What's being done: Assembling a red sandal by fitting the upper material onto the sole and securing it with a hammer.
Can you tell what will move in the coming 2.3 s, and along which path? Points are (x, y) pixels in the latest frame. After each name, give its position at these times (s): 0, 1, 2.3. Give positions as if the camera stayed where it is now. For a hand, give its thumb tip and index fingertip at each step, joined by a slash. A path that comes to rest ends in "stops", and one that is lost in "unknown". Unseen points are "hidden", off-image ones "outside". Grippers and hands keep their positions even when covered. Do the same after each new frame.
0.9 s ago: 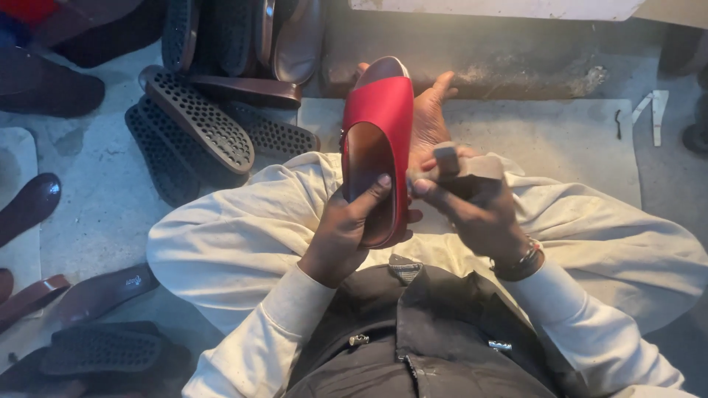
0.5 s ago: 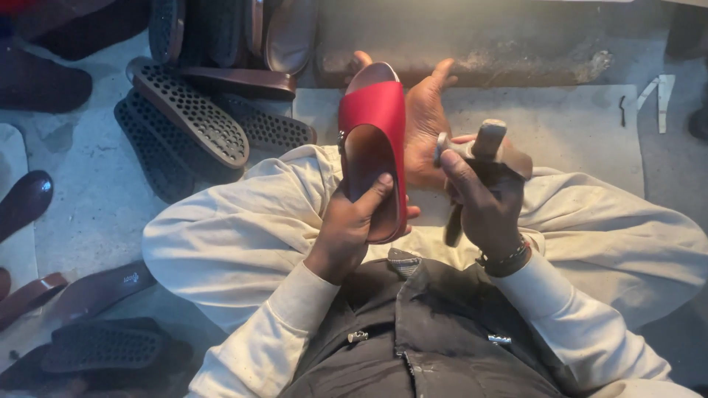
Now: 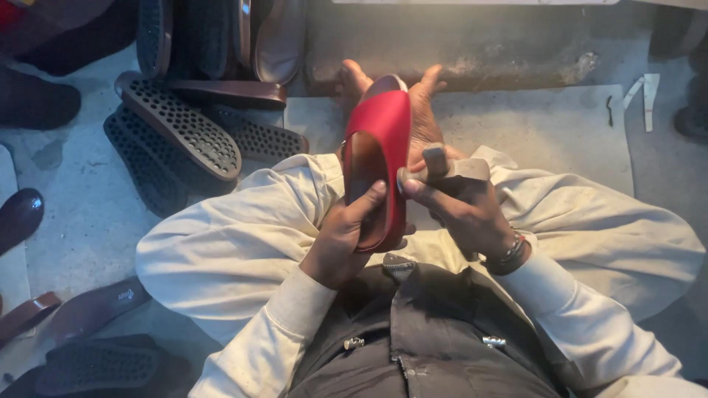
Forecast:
red sandal: (377, 164) (387, 172) (331, 135)
hammer with wooden handle: (445, 179) (446, 157) (473, 160)
left hand: (383, 177)/(393, 192) (380, 187)/(404, 186) (359, 180)/(343, 180)
right hand: (456, 155)/(459, 145) (428, 153)/(424, 147) (370, 229)/(378, 230)

